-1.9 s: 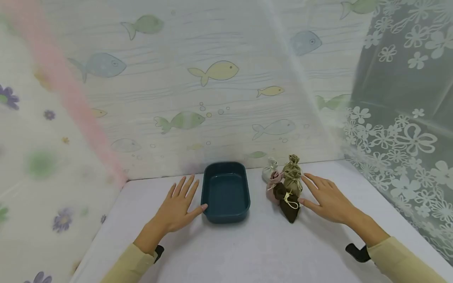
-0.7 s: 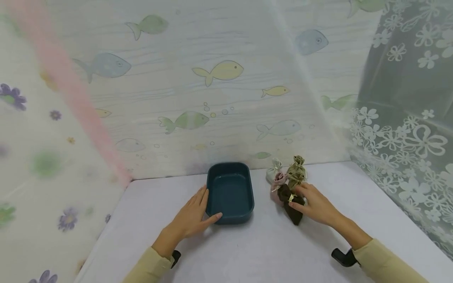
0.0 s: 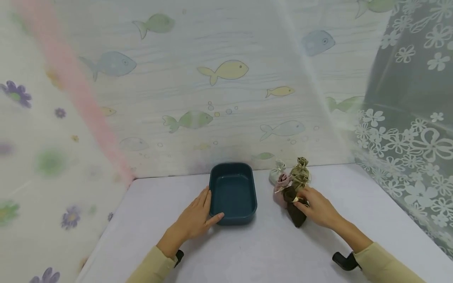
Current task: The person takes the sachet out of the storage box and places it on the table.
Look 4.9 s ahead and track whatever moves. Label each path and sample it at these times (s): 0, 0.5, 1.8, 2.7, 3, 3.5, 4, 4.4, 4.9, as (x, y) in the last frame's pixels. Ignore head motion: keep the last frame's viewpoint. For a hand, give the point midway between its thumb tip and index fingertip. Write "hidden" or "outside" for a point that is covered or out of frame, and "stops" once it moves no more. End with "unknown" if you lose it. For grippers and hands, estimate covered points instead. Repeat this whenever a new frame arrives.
dark brown sachet: (295, 209) (294, 209) (258, 195) (231, 181) (227, 177) (221, 174) (220, 178) stops
right hand: (293, 203) (293, 202) (256, 189) (231, 173) (228, 169) (222, 166) (220, 170) (219, 172) (225, 175)

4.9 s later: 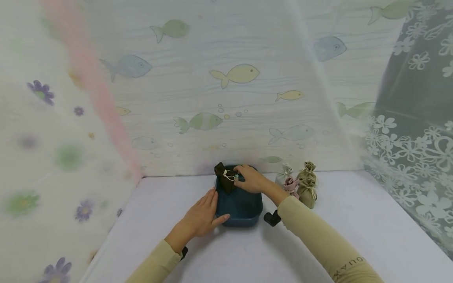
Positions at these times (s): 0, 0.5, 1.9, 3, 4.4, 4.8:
pink sachet: (292, 188) (292, 188) (292, 188) (288, 196) (276, 187) (257, 178)
right hand: (232, 176) (239, 187) (292, 204) (288, 195) (276, 184) (257, 175)

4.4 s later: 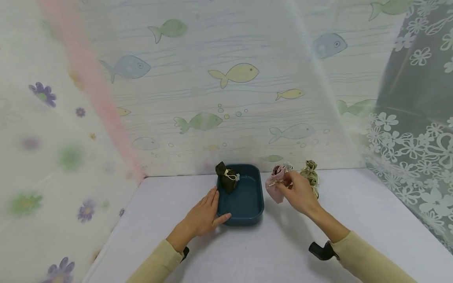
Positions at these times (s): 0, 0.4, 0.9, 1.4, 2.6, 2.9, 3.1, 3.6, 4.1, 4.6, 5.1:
pink sachet: (276, 186) (257, 176) (246, 174) (246, 174) (243, 177) stops
olive green sachet: (312, 184) (312, 184) (312, 184) (312, 184) (312, 184) (312, 184) (312, 184) (312, 184) (312, 184) (307, 193) (299, 192)
right hand: (277, 183) (258, 174) (248, 170) (247, 173) (253, 184) (258, 195) (268, 199) (299, 201) (314, 191) (307, 187) (300, 185)

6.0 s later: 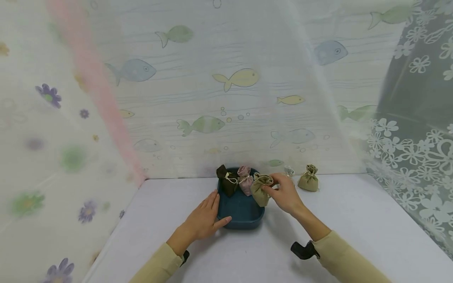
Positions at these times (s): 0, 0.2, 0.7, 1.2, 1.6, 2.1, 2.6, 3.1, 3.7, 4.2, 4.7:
olive green sachet: (262, 191) (254, 191) (239, 192) (231, 196) stops
pale gray sachet: (289, 173) (289, 173) (289, 173) (289, 173) (289, 173) (289, 173) (289, 173) (289, 173) (286, 183) stops
right hand: (261, 184) (253, 184) (237, 184) (230, 189) (232, 190) (253, 190) (276, 194) (290, 184) (287, 176) (286, 177) (282, 179)

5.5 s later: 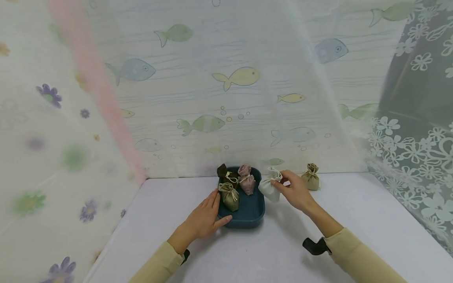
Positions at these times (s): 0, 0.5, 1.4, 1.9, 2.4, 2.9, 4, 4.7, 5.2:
pale gray sachet: (270, 186) (262, 188) (250, 195) (247, 196) stops
right hand: (270, 180) (262, 182) (250, 190) (245, 193) (244, 195) (262, 196) (312, 185) (311, 173) (309, 175)

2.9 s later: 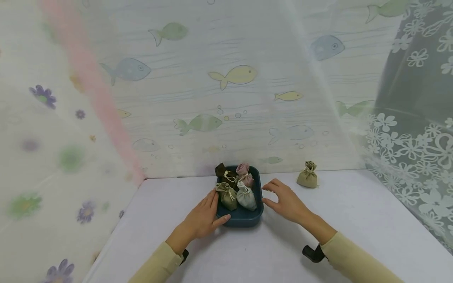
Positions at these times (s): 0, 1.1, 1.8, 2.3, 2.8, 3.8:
olive green sachet: (307, 177) (307, 177) (306, 176) (305, 179) (299, 179) (264, 191)
right hand: (260, 195) (310, 183) (309, 171) (307, 173) (300, 173) (264, 186)

